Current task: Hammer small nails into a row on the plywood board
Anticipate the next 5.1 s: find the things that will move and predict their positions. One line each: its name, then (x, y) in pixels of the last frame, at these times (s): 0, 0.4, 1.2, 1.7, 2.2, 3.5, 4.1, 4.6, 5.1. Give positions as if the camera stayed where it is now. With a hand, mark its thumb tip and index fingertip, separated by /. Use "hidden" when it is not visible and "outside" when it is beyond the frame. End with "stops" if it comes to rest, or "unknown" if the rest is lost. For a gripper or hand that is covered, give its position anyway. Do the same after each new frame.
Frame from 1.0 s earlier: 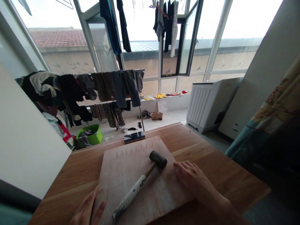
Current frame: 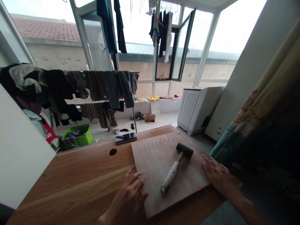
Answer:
plywood board: (168, 167) (143, 178) (140, 179) (140, 179) (140, 179) (140, 179) (136, 184) (73, 205) (66, 210)
left hand: (146, 193)/(149, 179) (104, 212)/(110, 198) (120, 148)/(119, 145) (127, 152)/(123, 149) (123, 147)/(123, 148) (126, 170)/(132, 162) (97, 219)/(104, 197) unknown
right hand: (206, 166)/(200, 157) (176, 172)/(174, 159) (149, 134)/(149, 136) (144, 142)/(144, 138) (142, 147)/(138, 147) (139, 155)/(135, 151) (175, 172)/(172, 165) (127, 202)/(124, 183) (116, 214)/(110, 202)

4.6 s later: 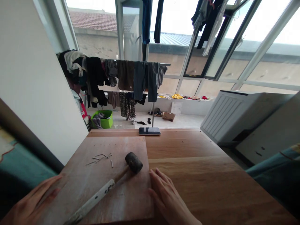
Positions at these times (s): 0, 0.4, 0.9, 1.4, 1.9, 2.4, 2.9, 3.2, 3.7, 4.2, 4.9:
rubber mallet with white handle: (110, 184) (110, 184) (110, 184) (178, 184) (205, 178) (193, 164) (195, 163) (197, 163) (195, 165) (199, 164) (198, 165)
plywood board: (107, 176) (103, 178) (155, 178) (164, 177) stops
small metal nail: hidden hidden hidden hidden hidden hidden (178, 152) (179, 144) (177, 145) stops
right hand: (151, 192)/(148, 173) (143, 199)/(137, 186) (196, 178)/(195, 179) (177, 175)/(177, 179) (193, 162)/(198, 159) (181, 152)/(182, 153) (186, 153)/(184, 151) (186, 152)/(185, 150) (185, 152)/(184, 150) (190, 149)/(188, 149) (189, 149)/(186, 150)

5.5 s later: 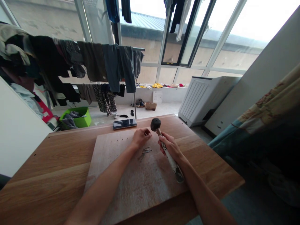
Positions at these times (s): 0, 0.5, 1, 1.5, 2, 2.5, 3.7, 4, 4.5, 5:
rubber mallet with white handle: (166, 149) (168, 151) (168, 149) (159, 152) (159, 152) (158, 154) (165, 151) (165, 154) (159, 153) (154, 155)
left hand: (152, 134)/(151, 134) (149, 151)/(147, 149) (146, 133)/(147, 130) (145, 133)/(146, 132) (145, 134)/(145, 130) (144, 135)/(146, 130) (142, 139)/(142, 138) (139, 133)/(140, 128) (138, 136)/(140, 134) (138, 136)/(140, 130)
right hand: (159, 136)/(158, 137) (160, 137)/(160, 139) (161, 135)/(161, 137) (151, 137)/(151, 137) (151, 139)/(151, 140) (150, 141)/(149, 141) (157, 138)/(157, 138) (158, 139)/(158, 139) (151, 141)/(150, 139) (145, 143)/(142, 134)

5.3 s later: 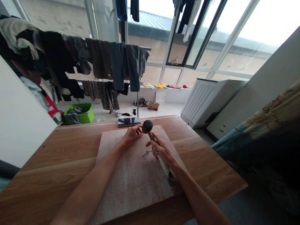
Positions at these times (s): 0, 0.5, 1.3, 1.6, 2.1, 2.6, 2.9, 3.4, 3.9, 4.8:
rubber mallet with white handle: (158, 154) (158, 154) (166, 150) (166, 150) (165, 150) (154, 150) (151, 152) (155, 151) (160, 149) (158, 150)
left hand: (142, 134)/(144, 129) (142, 134)/(144, 130) (151, 152)/(151, 152) (143, 134)/(146, 131) (138, 134)/(139, 133) (136, 135)/(139, 132) (136, 135)/(139, 129) (139, 135)/(138, 130) (150, 155)/(152, 154) (132, 135)/(132, 136)
right hand: (151, 141)/(147, 132) (150, 141)/(147, 133) (160, 135)/(158, 132) (161, 135)/(159, 131) (159, 136)/(158, 130) (148, 134)/(145, 128) (143, 139)/(141, 132) (148, 137)/(145, 131) (155, 134)/(153, 131) (153, 134)/(152, 131)

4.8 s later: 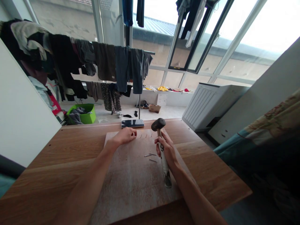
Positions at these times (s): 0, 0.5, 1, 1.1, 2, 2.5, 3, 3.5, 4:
rubber mallet with white handle: (163, 153) (162, 152) (160, 153) (159, 154) (150, 158) (163, 149) (162, 151) (159, 152) (152, 154)
small metal nail: hidden hidden hidden hidden hidden hidden (137, 139) (131, 138) (131, 138)
left hand: (136, 137)/(136, 138) (134, 137)/(136, 138) (135, 138)/(136, 138) (135, 138)/(136, 137) (136, 138)/(134, 137) (148, 156)/(147, 153) (134, 143)/(135, 143) (129, 139)/(131, 140) (129, 140)/(131, 140)
right hand: (158, 136)/(156, 133) (157, 137)/(155, 133) (155, 140)/(151, 133) (153, 139)/(149, 133) (142, 144)/(139, 136) (161, 134)/(160, 135) (159, 135)/(158, 135) (156, 137)/(154, 135) (147, 142)/(145, 133)

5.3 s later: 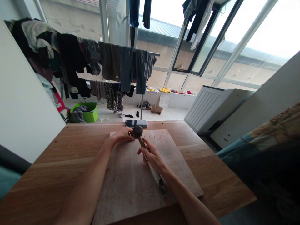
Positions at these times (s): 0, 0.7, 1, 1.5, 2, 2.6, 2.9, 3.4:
rubber mallet with white handle: (149, 160) (160, 155) (178, 162) (177, 166) stops
small metal nail: (157, 155) (157, 155) (157, 155) (158, 154) (127, 134) (129, 137) stops
left hand: (134, 140)/(134, 138) (137, 139)/(135, 134) (152, 146)/(152, 143) (154, 155)/(155, 156) (126, 136)/(130, 134) (129, 139)/(131, 136) stops
right hand: (141, 148)/(138, 137) (153, 140)/(151, 132) (169, 147)/(166, 140) (168, 151)/(166, 143) (167, 151)/(167, 144) (168, 151)/(167, 144) (167, 151)/(167, 144) (170, 156)/(169, 158)

